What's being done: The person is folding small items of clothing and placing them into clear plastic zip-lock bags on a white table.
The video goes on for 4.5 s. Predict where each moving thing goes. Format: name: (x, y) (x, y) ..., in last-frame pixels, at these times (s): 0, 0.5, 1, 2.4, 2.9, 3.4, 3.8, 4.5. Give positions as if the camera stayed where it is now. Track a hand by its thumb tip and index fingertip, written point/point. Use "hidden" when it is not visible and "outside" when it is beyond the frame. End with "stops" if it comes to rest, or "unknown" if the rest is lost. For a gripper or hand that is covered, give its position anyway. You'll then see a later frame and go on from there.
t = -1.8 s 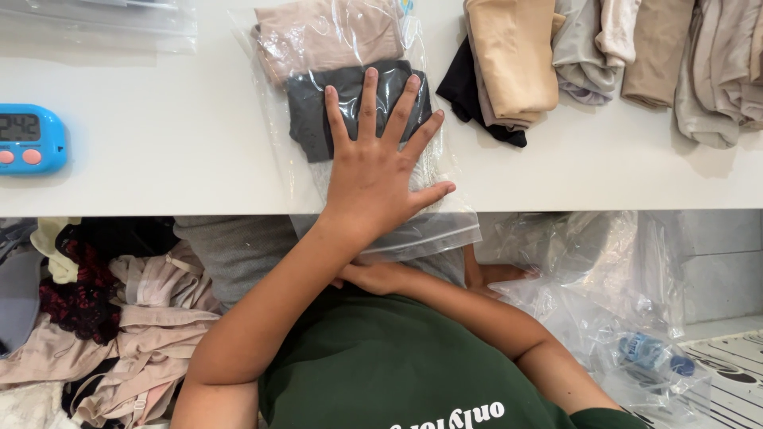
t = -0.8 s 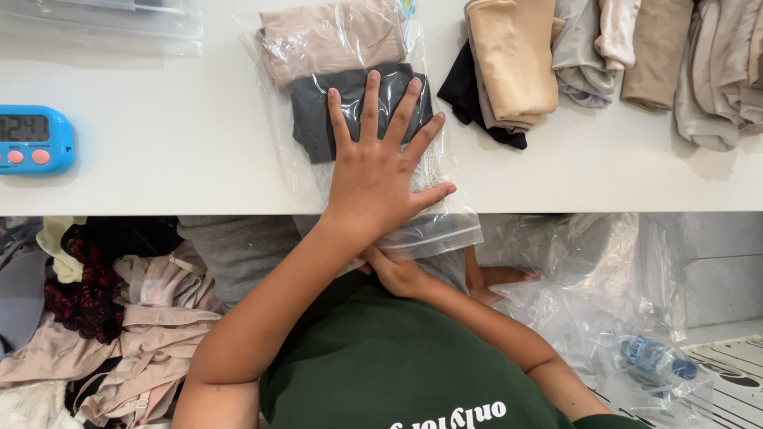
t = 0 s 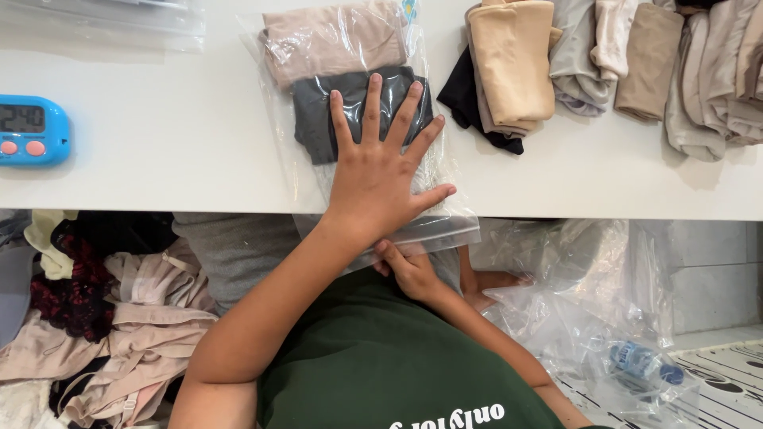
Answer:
clear zip-lock bag of pink, black and grey garments: (364, 129) (366, 133) (370, 135) (288, 188) outside outside outside outside
left hand: (455, 190)/(444, 117) (359, 136)/(360, 82) (337, 255)/(337, 242) (222, 260)/(247, 214) outside unknown
right hand: (384, 242)/(379, 268) (391, 244)/(384, 271) (394, 256)/(388, 286) (375, 232)/(365, 230) (369, 232)/(371, 243) stops

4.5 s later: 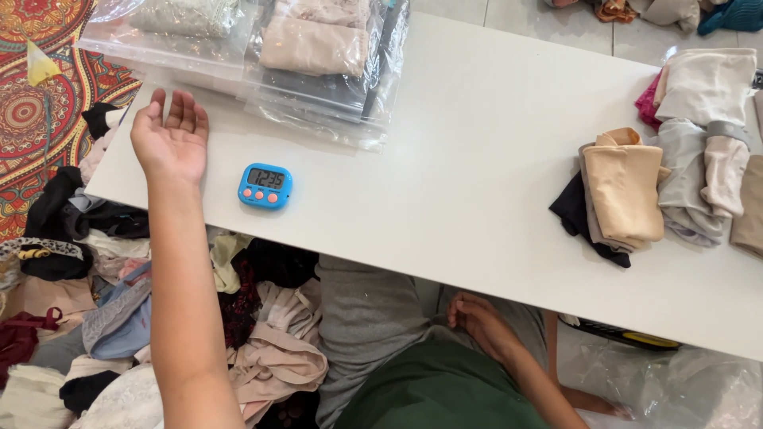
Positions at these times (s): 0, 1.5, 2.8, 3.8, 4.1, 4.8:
empty clear zip-lock bag: hidden hidden hidden hidden outside (575, 358)
right hand: (455, 303)/(454, 316) (577, 353)/(549, 348) (597, 397)/(626, 357) (644, 412)/(640, 413) (646, 385)/(653, 400) (668, 347)/(679, 359)

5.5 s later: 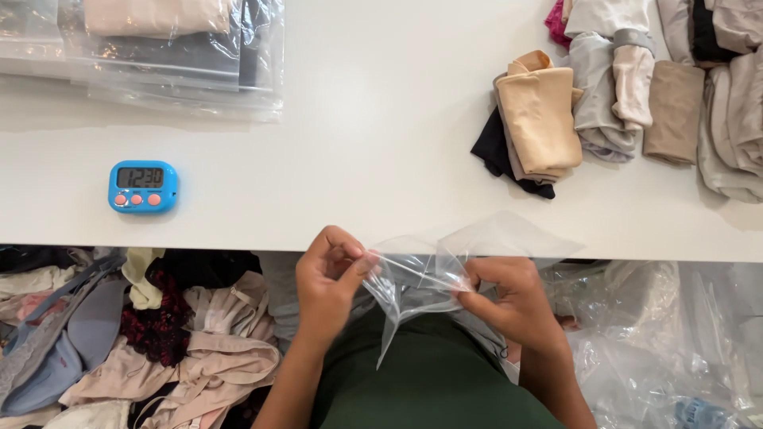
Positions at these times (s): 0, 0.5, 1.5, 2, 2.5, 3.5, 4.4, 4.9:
empty clear zip-lock bag: (459, 268) (477, 269) (458, 264) (505, 308) (518, 249) (429, 226) (385, 145) (375, 102)
left hand: (377, 255)/(359, 260) (426, 297)/(410, 322) (411, 274)/(385, 224) (525, 358)/(564, 361) (555, 387)/(556, 394) (354, 233)/(373, 235) (346, 182)/(297, 159) (355, 202)/(374, 162)
right hand: (456, 288)/(476, 302) (454, 275)/(463, 290) (429, 297)/(438, 301) (438, 296)/(429, 266) (445, 272)/(453, 271) (356, 248)/(355, 186) (407, 257)/(400, 194) (416, 266)/(396, 232)

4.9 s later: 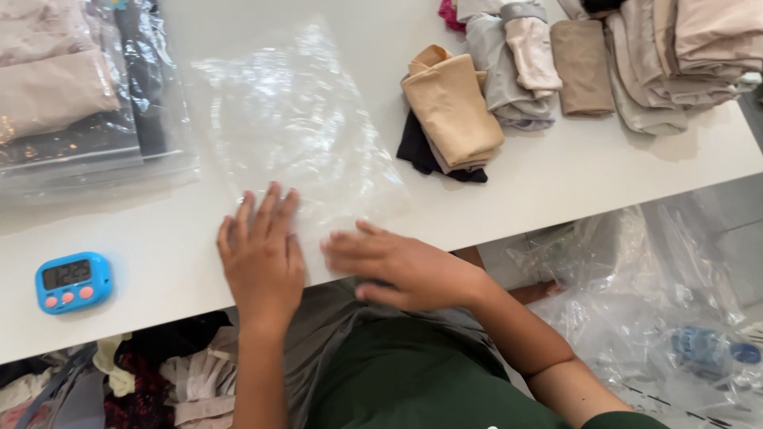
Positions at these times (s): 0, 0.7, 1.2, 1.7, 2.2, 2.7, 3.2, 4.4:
peach-beige underwear: (453, 107) (453, 107) (475, 111) (383, 216) (418, 225) (408, 275) (385, 290) (322, 311)
left hand: (289, 239)/(298, 195) (293, 227)/(291, 190) (347, 260)/(307, 194) (379, 240)/(377, 212) (403, 283)/(387, 221) (369, 279)/(351, 234) (319, 303)/(309, 268) (235, 322)/(247, 317)
right hand: (353, 291)/(327, 262) (446, 170)/(462, 113) (510, 122)/(491, 125) (396, 289)/(379, 265) (451, 244)/(442, 206) (458, 252)/(423, 237) (434, 270)/(420, 270) (404, 332)/(425, 323)

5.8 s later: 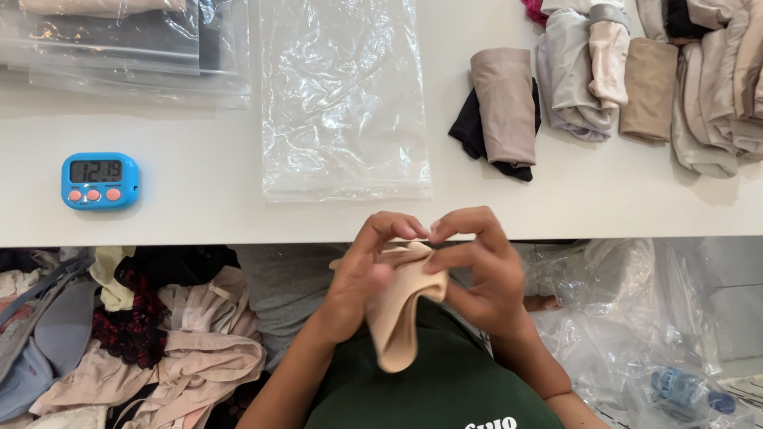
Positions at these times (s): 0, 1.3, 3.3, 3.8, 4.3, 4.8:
peach-beige underwear: (402, 298) (440, 41) (381, 137) (385, 163) stops
left hand: (380, 285)/(413, 238) (399, 125)/(411, 94) (341, 14)/outside (343, 117)/(344, 126) (326, 131)/(339, 132) (372, 144)/(381, 98)
right hand: (420, 282)/(427, 267) (522, 104)/(525, 86) unknown

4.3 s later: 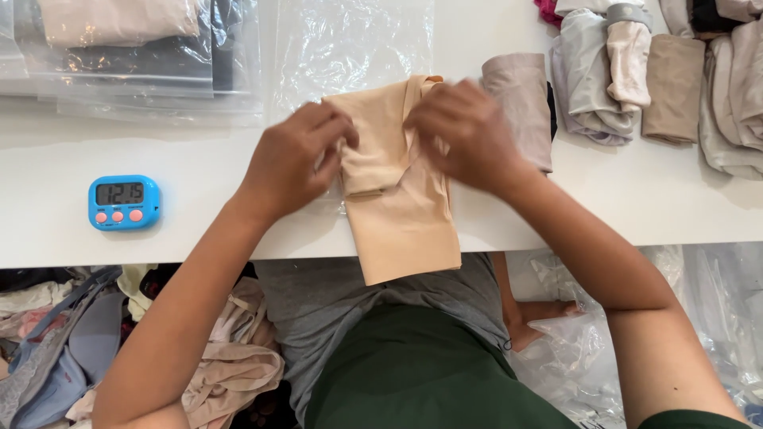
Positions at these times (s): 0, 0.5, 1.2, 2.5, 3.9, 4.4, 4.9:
peach-beige underwear: (398, 181) (401, 182) (399, 179) (398, 205) (394, 200) (391, 215) (419, 236)
left hand: (336, 149)/(350, 150) (383, 159)/(391, 112) (347, 111)/(356, 84) (357, 201)/(352, 199) (357, 207)/(360, 199) (356, 252)/(357, 231) (407, 292)/(402, 281)
right hand: (416, 130)/(407, 129) (433, 84)/(414, 84) (439, 63)/(437, 64) (443, 170)/(452, 181) (432, 189)/(442, 196) (431, 249)/(429, 236) (430, 291)/(416, 275)

